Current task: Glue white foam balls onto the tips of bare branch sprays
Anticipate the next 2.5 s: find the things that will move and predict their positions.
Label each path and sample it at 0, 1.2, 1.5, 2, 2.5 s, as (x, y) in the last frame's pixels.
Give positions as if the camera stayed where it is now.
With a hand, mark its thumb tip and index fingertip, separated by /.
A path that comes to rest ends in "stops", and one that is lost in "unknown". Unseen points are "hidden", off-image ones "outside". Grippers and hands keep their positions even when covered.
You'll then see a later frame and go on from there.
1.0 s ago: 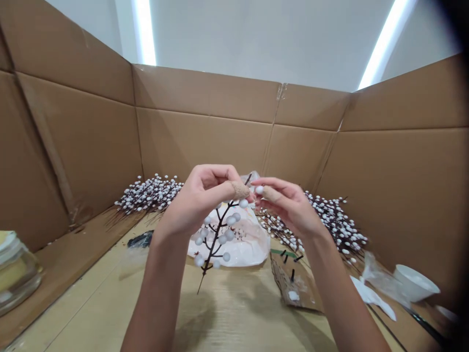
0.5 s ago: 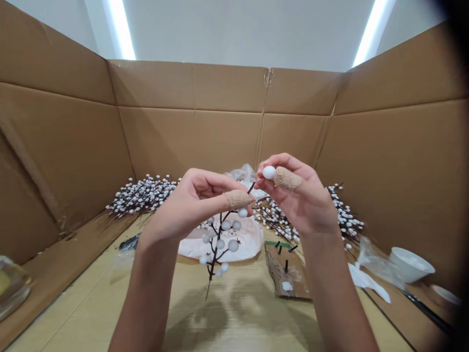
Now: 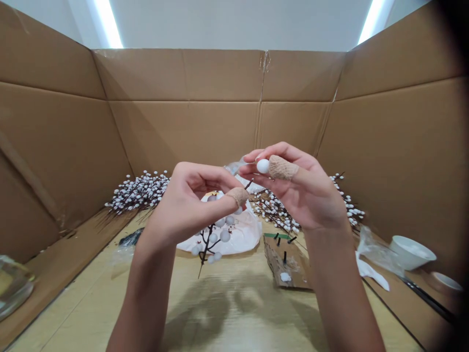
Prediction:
white foam ball: (263, 166) (253, 172) (251, 173) (246, 172) (244, 171)
left hand: (252, 197)/(252, 204) (250, 190)/(253, 196) (248, 190)/(253, 195) (243, 182)/(250, 187) (240, 181)/(248, 185)
right hand: (269, 164)/(264, 160) (255, 171)/(254, 168) (254, 172)/(252, 170) (248, 171)/(251, 170) (246, 171)/(253, 171)

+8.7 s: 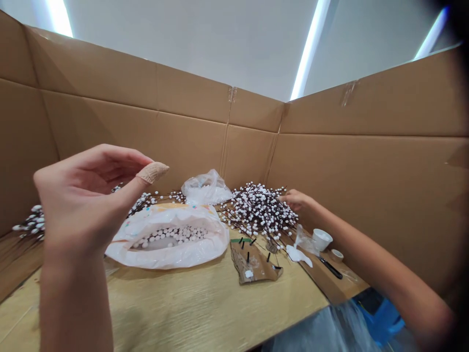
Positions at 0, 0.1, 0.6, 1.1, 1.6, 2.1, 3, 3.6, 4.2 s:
brown branch spray with some bare tips: hidden hidden hidden (290, 173) (267, 188) (235, 209) (236, 213) (235, 208) (242, 210)
short black glue applicator stick: (278, 268) (278, 268) (278, 268) (278, 268) (278, 268) (278, 268) (282, 269) (283, 269) (287, 252)
left hand: (166, 169)/(153, 162) (169, 169)/(158, 163) (175, 172)/(166, 165) (200, 180)/(197, 178) (264, 246)/(263, 253) (247, 260)/(245, 268) (241, 257)/(238, 265) (242, 255)/(239, 262) (244, 259)/(241, 265)
right hand: (279, 192)/(279, 194) (277, 201)/(277, 202) (274, 207)/(275, 208) (282, 190)/(282, 194) (258, 225)/(256, 223) (279, 246)/(272, 244) (287, 269)/(292, 279) (292, 269)/(290, 272) (291, 250)/(289, 254)

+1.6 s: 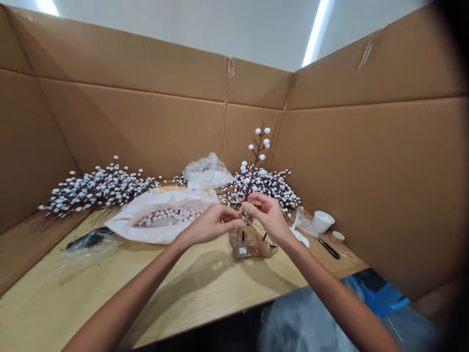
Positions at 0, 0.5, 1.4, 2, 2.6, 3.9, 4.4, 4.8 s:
brown branch spray with some bare tips: (254, 167) (227, 190) (229, 194) (228, 189) (236, 192) (241, 195) stops
short black glue applicator stick: (273, 246) (273, 246) (274, 247) (276, 247) (278, 231) (252, 248) stops
left hand: (247, 225)/(247, 231) (236, 238)/(235, 245) (232, 235)/(229, 242) (234, 233)/(231, 240) (235, 237)/(233, 242) stops
right hand: (242, 204)/(243, 203) (270, 226)/(264, 224) (278, 247)/(283, 256) (284, 247)/(281, 250) (280, 230)/(279, 233) (255, 247)/(251, 248) stops

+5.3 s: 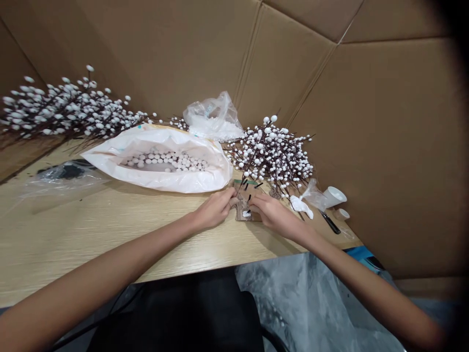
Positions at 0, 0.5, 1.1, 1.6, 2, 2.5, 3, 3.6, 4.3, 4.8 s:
brown branch spray with some bare tips: (256, 153) (255, 153) (245, 144) (229, 129) (195, 116) (187, 132) (202, 133) (204, 131) stops
short black glue applicator stick: (248, 210) (249, 211) (276, 195) (299, 183) (258, 147) (220, 155) (220, 161) stops
left hand: (237, 199)/(236, 204) (238, 199)/(236, 204) (236, 195)/(234, 200) (233, 191)/(230, 195) (216, 190)/(213, 196) (204, 192)/(200, 199) (208, 199)/(207, 202) stops
right hand: (261, 208)/(249, 212) (255, 206)/(249, 212) (280, 194)/(275, 193) (303, 185)/(297, 181) (266, 146)/(259, 145) (225, 157)/(223, 157) (228, 163)/(224, 161) (232, 162)/(228, 161) stops

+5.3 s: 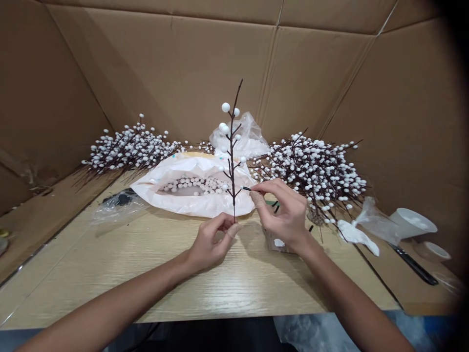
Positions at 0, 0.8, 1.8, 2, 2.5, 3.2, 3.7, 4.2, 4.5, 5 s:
brown branch spray with some bare tips: (232, 152) (232, 151) (234, 158) (241, 163) (248, 166) stops
short black glue applicator stick: (248, 189) (247, 188) (278, 175) (284, 172) (276, 167) stops
left hand: (237, 228)/(236, 229) (238, 228)/(237, 230) (237, 228)/(236, 231) (238, 231)/(239, 234) (241, 236)/(242, 240) stops
right hand: (257, 195)/(251, 194) (256, 196)/(249, 193) (293, 172)/(297, 166) (291, 170)/(294, 164) (281, 176)/(281, 169) (280, 177)/(280, 170) (279, 176)/(279, 169) (281, 179)/(282, 170) stops

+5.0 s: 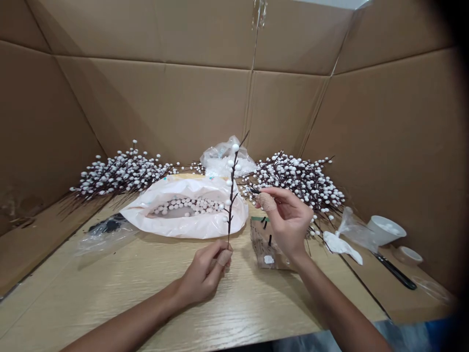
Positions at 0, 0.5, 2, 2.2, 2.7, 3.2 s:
brown branch spray with some bare tips: (232, 187) (235, 192) (210, 193) stops
short black glue applicator stick: (256, 191) (249, 197) (216, 146) (213, 151) stops
left hand: (228, 255)/(230, 260) (230, 257)/(231, 262) (219, 257)/(226, 259) stops
right hand: (261, 199)/(260, 193) (256, 205)/(255, 198) (227, 150)/(225, 149) (223, 153)/(221, 153) stops

